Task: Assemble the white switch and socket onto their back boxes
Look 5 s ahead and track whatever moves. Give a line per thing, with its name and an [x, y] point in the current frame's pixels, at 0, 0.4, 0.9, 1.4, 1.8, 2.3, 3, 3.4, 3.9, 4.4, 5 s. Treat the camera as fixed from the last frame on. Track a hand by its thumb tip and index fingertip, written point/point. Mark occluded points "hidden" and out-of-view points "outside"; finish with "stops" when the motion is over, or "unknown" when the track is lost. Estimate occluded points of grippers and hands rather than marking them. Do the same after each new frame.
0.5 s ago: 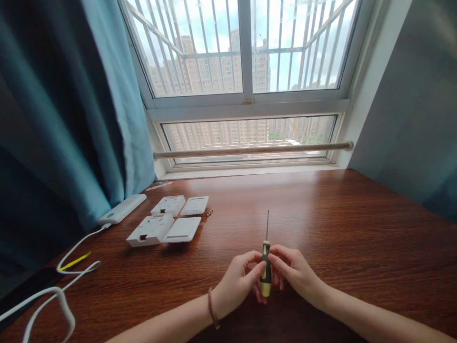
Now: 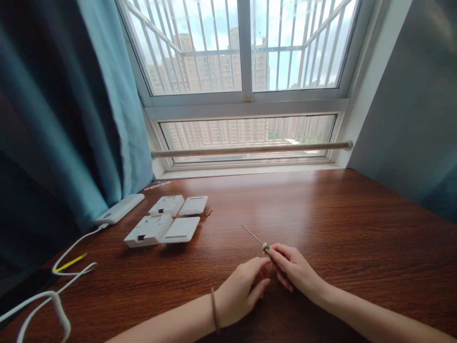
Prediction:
yellow and green screwdriver: [270, 253] [302, 217] [316, 213] [315, 214] [316, 214] [327, 225] stops
dark grey switch mechanism: [180, 231] [180, 231] [180, 231] [180, 231] [180, 231] [180, 231] [180, 231] [184, 233] [205, 238] [271, 248] [269, 234]
white square switch frame: [180, 230] [180, 230] [180, 230] [180, 230] [180, 230] [180, 230] [180, 230] [184, 232] [205, 236] [271, 246] [272, 234]
white switch rocker: [181, 226] [181, 226] [181, 226] [181, 226] [181, 226] [181, 226] [181, 226] [186, 229] [206, 231] [274, 241] [272, 230]
white switch rocker: [179, 232] [179, 232] [179, 232] [179, 232] [179, 232] [179, 232] [179, 232] [182, 235] [203, 239] [268, 248] [275, 241]
left hand: [268, 283]/[277, 268] [262, 291]/[274, 287] [263, 293]/[271, 290] [263, 292]/[272, 290] [263, 292]/[272, 290] [241, 243]/[242, 242] [176, 223]/[171, 229] [174, 225]/[173, 233] [203, 227]/[197, 238] [264, 224]/[264, 237] [270, 235]/[273, 225]
right hand: [268, 250]/[268, 263] [301, 217]/[302, 219] [320, 218]/[322, 216] [320, 218]/[321, 217] [321, 218]/[322, 217] [296, 225]/[293, 214] [278, 251]/[271, 242] [279, 252]/[272, 244] [277, 256]/[267, 239] [280, 237]/[271, 228] [278, 237]/[271, 226]

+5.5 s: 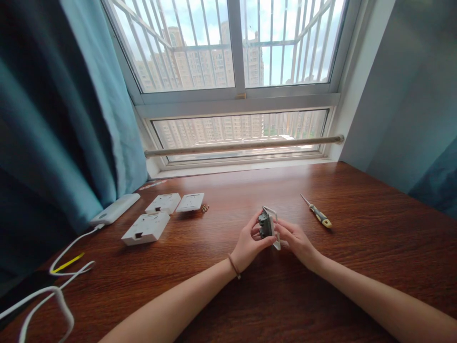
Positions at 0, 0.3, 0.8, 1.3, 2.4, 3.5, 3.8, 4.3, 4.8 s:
dark grey switch mechanism: [266, 226] [267, 226] [260, 222] [253, 217] [260, 222] [265, 229] [266, 230] [265, 228] [269, 233]
white square switch frame: [273, 226] [272, 228] [280, 221] [287, 208] [291, 204] stops
white switch rocker: [264, 219] [264, 218] [263, 217] [254, 214] [266, 222] [270, 228] [271, 229] [272, 228] [274, 232]
white switch rocker: [267, 228] [266, 228] [265, 226] [249, 212] [259, 217] [262, 224] [263, 225] [262, 224] [263, 232]
left hand: [275, 240]/[264, 210] [277, 245]/[267, 211] [260, 221]/[267, 216] [245, 211]/[260, 214] [271, 237]/[263, 212] [267, 237]/[263, 225] [266, 237]/[265, 227] [266, 237]/[262, 221] [270, 249]/[269, 222]
right hand: [275, 226]/[263, 218] [270, 235]/[268, 212] [285, 213]/[276, 209] [288, 209]/[285, 194] [273, 232]/[268, 212] [272, 237]/[267, 228] [272, 236]/[269, 231] [272, 240]/[266, 222] [274, 248]/[267, 224]

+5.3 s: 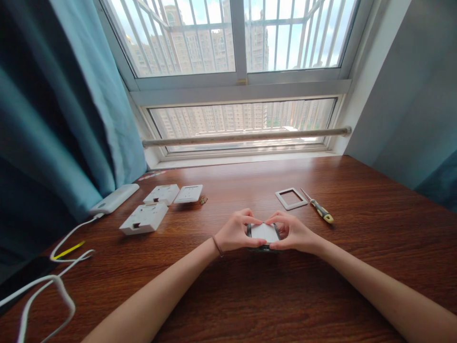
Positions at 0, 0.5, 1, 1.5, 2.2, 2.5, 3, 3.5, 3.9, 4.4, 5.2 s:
dark grey switch mechanism: [264, 234] [270, 220] [269, 224] [264, 221] [263, 226] [258, 219] [263, 227] [264, 230] [264, 232] stops
white switch rocker: [269, 233] [274, 223] [273, 227] [270, 221] [270, 222] [265, 217] [270, 227] [271, 228] [270, 230] [269, 230] [269, 235]
white switch rocker: [258, 232] [264, 216] [263, 221] [258, 220] [262, 231] [255, 222] [258, 222] [260, 223] [261, 224] [260, 223] [263, 229]
left hand: [265, 243]/[266, 226] [263, 222]/[259, 217] [266, 225]/[255, 223] [257, 212]/[274, 214] [270, 235]/[264, 214] [269, 228]/[268, 214] [265, 234]/[269, 221] [267, 235]/[274, 225] [266, 234]/[272, 234] [264, 233]/[266, 235] [264, 245]/[266, 228]
right hand: [271, 248]/[266, 229] [273, 232]/[272, 210] [271, 238]/[268, 217] [269, 236]/[270, 205] [269, 228]/[274, 225] [271, 226]/[275, 216] [269, 247]/[265, 211] [270, 239]/[264, 219] [270, 241]/[266, 231] [270, 240]/[263, 231] [273, 251]/[263, 223]

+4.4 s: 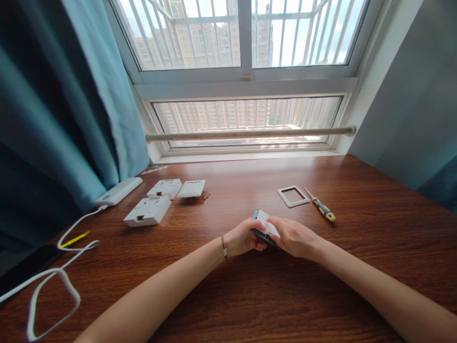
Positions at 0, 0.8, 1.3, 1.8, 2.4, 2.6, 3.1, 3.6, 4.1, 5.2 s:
yellow and green screwdriver: [321, 206] [321, 206] [321, 206] [321, 206] [321, 206] [311, 199] [296, 196] [307, 203] [302, 205] [306, 206]
dark grey switch mechanism: [265, 228] [264, 229] [265, 226] [263, 225] [263, 215] [263, 218] [263, 223] [264, 223] [265, 224] [267, 224]
white switch rocker: [271, 226] [270, 231] [271, 228] [268, 226] [269, 214] [269, 220] stops
left hand: [266, 228]/[268, 230] [266, 240]/[268, 224] [268, 239]/[270, 225] [271, 236]/[268, 222] [270, 221]/[271, 211] [271, 225]/[268, 210] [270, 225]/[261, 209] [265, 221]/[261, 209] [271, 244]/[270, 211] [276, 245]/[270, 211]
right hand: [271, 236]/[265, 226] [275, 247]/[265, 219] [277, 248]/[264, 216] [277, 247]/[262, 215] [303, 198]/[310, 192] [312, 200]/[317, 201] [305, 212]/[299, 204] [306, 221]/[297, 217] [305, 222]/[295, 218] [299, 221]/[301, 218]

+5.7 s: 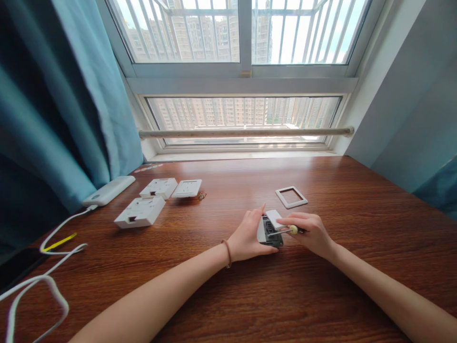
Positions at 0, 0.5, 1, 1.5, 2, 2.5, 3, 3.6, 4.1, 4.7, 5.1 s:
yellow and green screwdriver: [292, 230] [310, 197] [319, 195] [297, 219] [293, 220] [293, 221] [295, 220] [292, 219] [285, 252] [308, 201] [306, 200]
white switch rocker: [275, 219] [299, 193] [306, 193] [309, 195] [309, 195] [309, 195] [309, 195] [309, 195] [309, 195] hidden hidden
white switch rocker: [261, 232] [260, 228] [259, 226] [259, 226] [259, 226] [260, 226] [259, 226] [258, 225] [264, 228] [298, 192] [299, 192]
left hand: [278, 254]/[268, 204] [276, 251]/[266, 204] [271, 240]/[267, 210] [268, 242]/[269, 215] [267, 239]/[266, 214] [269, 246]/[266, 216] [267, 243]/[263, 217] [266, 240]/[261, 215] [270, 245]/[269, 220] [275, 249]/[268, 207] [274, 250]/[268, 210]
right hand: [287, 228]/[279, 222] [305, 200]/[302, 195] [311, 198]/[311, 192] [288, 223]/[300, 221] [285, 225]/[296, 225] [284, 221]/[298, 228] [289, 222]/[300, 221] [286, 219]/[296, 222] [276, 245]/[270, 238] [304, 200]/[300, 197] [304, 201]/[301, 195]

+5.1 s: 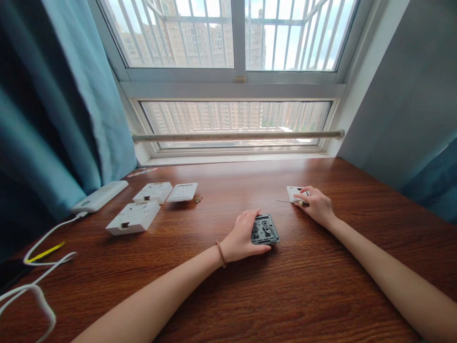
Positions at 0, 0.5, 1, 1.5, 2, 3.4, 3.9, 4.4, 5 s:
yellow and green screwdriver: [300, 201] [315, 189] [334, 195] [333, 198] [343, 206] stops
dark grey switch mechanism: [264, 231] [264, 229] [265, 229] [264, 230] [263, 231] [281, 208] [289, 207] [285, 209] [282, 210]
white switch rocker: [293, 193] [303, 193] stops
white plastic back box: [134, 217] [134, 217] [134, 217] [134, 217] [134, 217] hidden [259, 223] [263, 227] [264, 230]
left hand: [270, 251]/[264, 211] [270, 252]/[264, 212] [269, 250]/[263, 213] [270, 251]/[263, 214] [263, 230]/[256, 205] unknown
right hand: [299, 202]/[296, 196] [307, 191]/[309, 190] [334, 196]/[334, 201] [332, 199]/[334, 201] [288, 208]/[288, 213] [291, 208]/[274, 204] [301, 203]/[282, 203] [294, 206]/[279, 208] [290, 207]/[276, 207]

